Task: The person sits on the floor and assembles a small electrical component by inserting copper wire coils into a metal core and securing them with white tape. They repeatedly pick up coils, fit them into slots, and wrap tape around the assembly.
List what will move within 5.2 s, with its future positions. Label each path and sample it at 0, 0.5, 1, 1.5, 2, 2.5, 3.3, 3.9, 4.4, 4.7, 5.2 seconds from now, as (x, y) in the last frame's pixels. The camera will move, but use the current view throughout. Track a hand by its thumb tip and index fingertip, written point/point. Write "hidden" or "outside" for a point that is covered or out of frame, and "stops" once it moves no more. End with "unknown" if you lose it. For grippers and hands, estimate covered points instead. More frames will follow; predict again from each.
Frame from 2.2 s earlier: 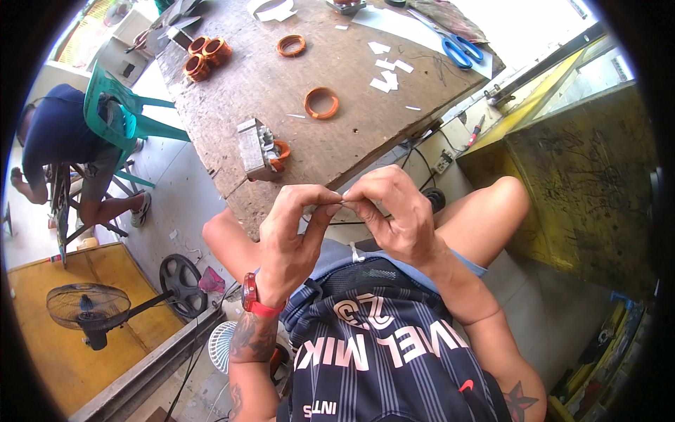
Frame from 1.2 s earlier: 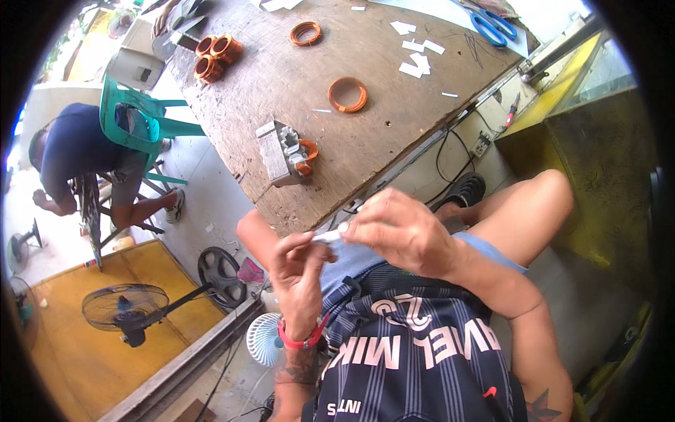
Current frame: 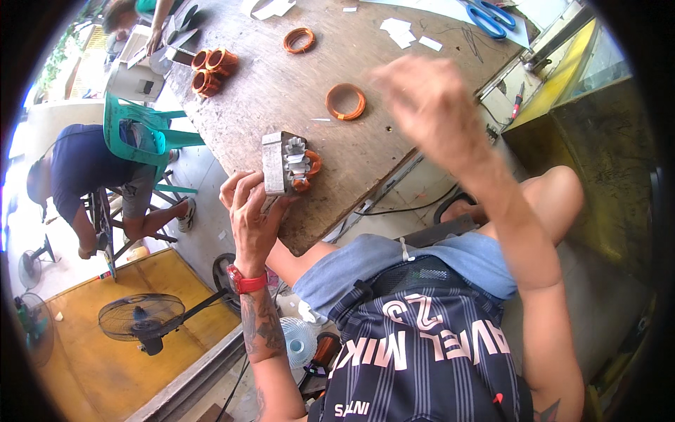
folded white insulation strip: hidden hidden hidden (316, 171) (312, 172) (313, 204) (315, 258) hidden hidden hidden (306, 151)
left hand: (288, 201)/(275, 181) (285, 205)/(275, 187) (282, 208)/(277, 189) (287, 204)/(278, 186) (289, 206)/(278, 186) (292, 204)/(278, 182) (308, 263)/(300, 254) (278, 165)/(280, 148) (248, 171)/(243, 160) (280, 169)/(274, 144) (289, 165)/(273, 140)
right hand: (384, 96)/(380, 85) (324, 177)/(313, 166) (329, 178)/(311, 166) (330, 181)/(325, 159) (325, 184)/(319, 169) (333, 197)/(317, 175) (338, 260)/(318, 250) (315, 160)/(322, 148) (308, 158)/(315, 150) (308, 159)/(312, 144) (319, 162)/(312, 137)

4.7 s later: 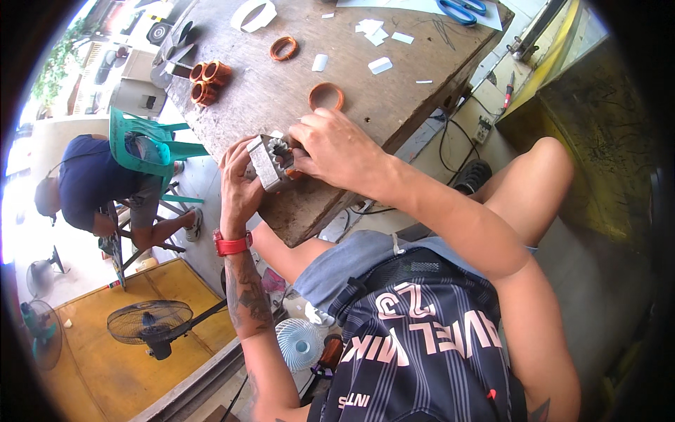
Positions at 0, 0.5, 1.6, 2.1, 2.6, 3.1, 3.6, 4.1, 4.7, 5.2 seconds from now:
metal stator core with copper windings: (271, 161) (272, 160) (275, 161) (274, 163) (287, 164) (269, 157) (279, 167) (274, 174) (279, 164) (279, 164)
white insulation paper piece: (380, 65) (380, 65) (380, 65) (380, 65) (380, 65) (380, 65) (396, 107) (404, 116) (342, 206) (327, 214)
left hand: (274, 169)/(268, 146) (282, 164)/(267, 142) (284, 166)/(271, 143) (243, 173)/(224, 131) (279, 147)/(237, 132) (298, 173)/(252, 121) (247, 178)/(250, 167) (270, 198)/(266, 180) (338, 224)/(332, 208) (320, 225)/(316, 215)
right hand: (298, 156)/(300, 142) (306, 158)/(298, 134) (318, 158)/(300, 147) (317, 180)/(299, 147) (291, 189)/(304, 144) (360, 118)/(372, 89) (417, 123)/(402, 102) (415, 113)/(412, 106) (345, 175)/(324, 156) (333, 70)/(336, 60)

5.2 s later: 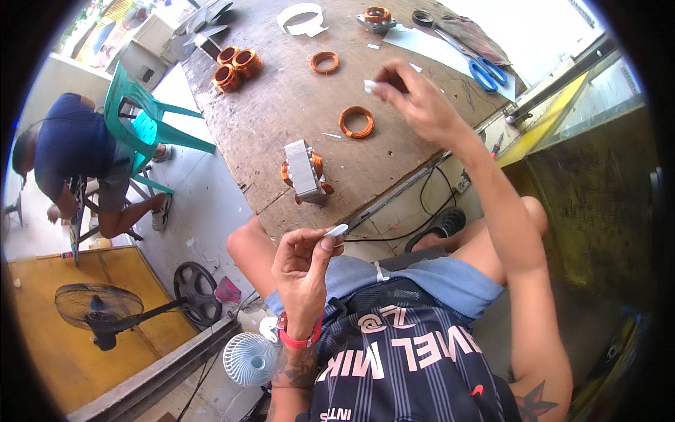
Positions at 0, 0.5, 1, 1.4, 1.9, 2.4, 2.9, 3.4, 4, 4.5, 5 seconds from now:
copper wire coil: (356, 122) (356, 122) (356, 122) (356, 122) (359, 116) (359, 109) (345, 123) (340, 127) (323, 124) (321, 122) (330, 114)
white insulation paper piece: (336, 231) (322, 225) (269, 185) hidden hidden hidden hidden hidden hidden hidden hidden
white insulation paper piece: (371, 87) (324, 226) (268, 185) hidden hidden hidden hidden hidden hidden hidden hidden
left hand: (327, 241)/(322, 231) (311, 236)/(297, 223) (265, 198)/(255, 189) (272, 184)/(269, 176) (266, 193)/(253, 182) (365, 202)/(365, 162) (336, 123)/(346, 98) (328, 121)/(334, 106) (313, 119)/(318, 106) (316, 118)/(324, 103) (312, 148)/(306, 125)
right hand: (374, 99)/(375, 90) (354, 180)/(350, 160) (338, 115)/(347, 111) (356, 96)/(357, 81) (370, 143)/(359, 129) (367, 123)/(367, 115) (358, 122)/(352, 122) (334, 125)/(335, 134) (327, 147)/(319, 140) (328, 144)/(327, 132) (339, 123)/(319, 127)

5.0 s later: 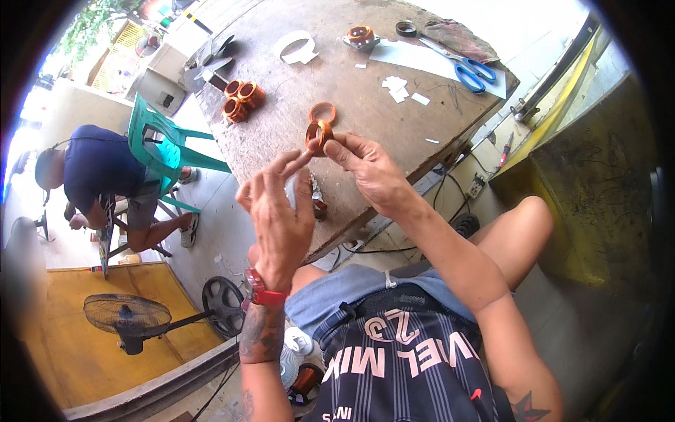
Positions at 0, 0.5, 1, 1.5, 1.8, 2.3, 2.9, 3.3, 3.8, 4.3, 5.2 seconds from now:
metal stator core with copper windings: (312, 197) (312, 197) (312, 197) (312, 197) (312, 197) (288, 204) (289, 207) (293, 207) (295, 207) (294, 212) (284, 213)
copper wire coil: (319, 138) (310, 147) (319, 151) (318, 158) (328, 167) (332, 184) (321, 189) (328, 194) (323, 195) (316, 197) (308, 202)
left hand: (303, 170)/(296, 151) (310, 159)/(288, 138) (302, 153)/(302, 129) (304, 154)/(304, 139) (273, 173)/(255, 154) (275, 221)/(281, 206) (279, 216)/(285, 203) (287, 214)/(288, 199) (284, 218)/(288, 201) (284, 222)/(294, 206) (283, 224)/(283, 204)
right hand: (326, 146)/(310, 151) (318, 173)/(316, 156) (323, 176)/(320, 160) (327, 182)/(315, 163) (340, 185)/(331, 174) (351, 195)/(345, 189) (342, 198)/(330, 193) (347, 202)/(341, 196) (344, 201)/(337, 194) (336, 198)/(325, 191) (322, 204)/(316, 194)

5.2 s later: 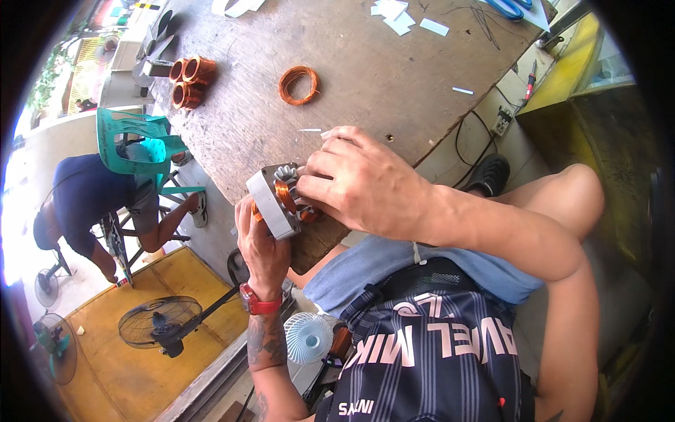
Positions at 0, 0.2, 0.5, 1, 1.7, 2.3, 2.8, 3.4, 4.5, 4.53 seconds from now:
metal stator core with copper windings: (278, 200) (279, 204) (276, 196) (278, 189) (278, 195) (278, 188) (280, 179) (287, 184) (279, 187) (279, 187)
white insulation paper strip: (433, 26) (433, 26) (433, 26) (433, 26) (433, 26) (433, 26) (433, 26) (433, 26) (418, 182) (418, 185)
left hand: (279, 217)/(272, 195) (283, 220)/(278, 199) (278, 229)/(281, 210) (271, 207)/(258, 188) (294, 198)/(282, 176) (276, 197)/(268, 174) (276, 203)/(265, 185) (288, 226)/(287, 201) (403, 178)/(399, 157) (396, 186)/(392, 162)
right hand: (317, 197)/(306, 185) (326, 195)/(312, 185) (341, 193)/(318, 182) (309, 180)/(300, 170) (306, 183)/(300, 176) (308, 183)/(298, 156) (323, 187)/(311, 167) (338, 197)/(313, 172) (446, 171)/(435, 144) (432, 184)/(420, 157)

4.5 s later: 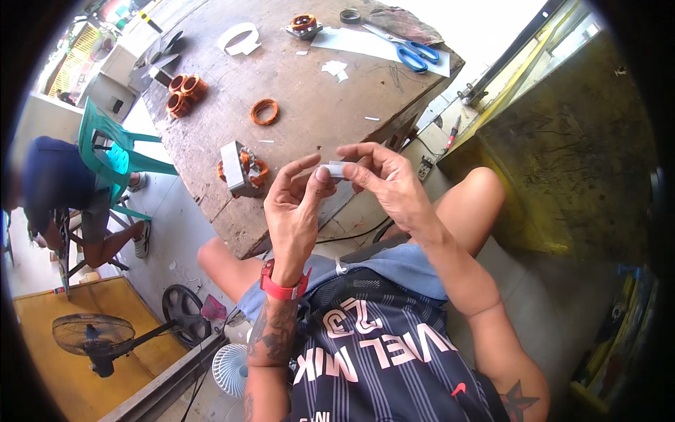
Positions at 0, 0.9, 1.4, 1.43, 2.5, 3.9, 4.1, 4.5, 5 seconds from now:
white insulation paper piece: hidden hidden hidden hidden hidden hidden (265, 145) (301, 123) (301, 123)
white insulation paper strip: (336, 170) (303, 202) (304, 210) (303, 211) (284, 235) hidden hidden hidden hidden
left hand: (321, 171)/(320, 161) (299, 212)/(293, 194) (298, 223)/(292, 206) (298, 223)/(293, 207) (282, 244)/(275, 234) (255, 204)/(228, 192) (252, 206)/(230, 191) (240, 205)/(231, 181) (243, 205)/(233, 184)
right hand: (346, 170)/(340, 157) (317, 217)/(310, 192) (316, 214)/(310, 201) (316, 215)/(310, 203) (297, 240)/(291, 227) (249, 174)/(256, 168) (273, 145)/(279, 136) (274, 184)/(267, 174) (274, 187)/(266, 179)

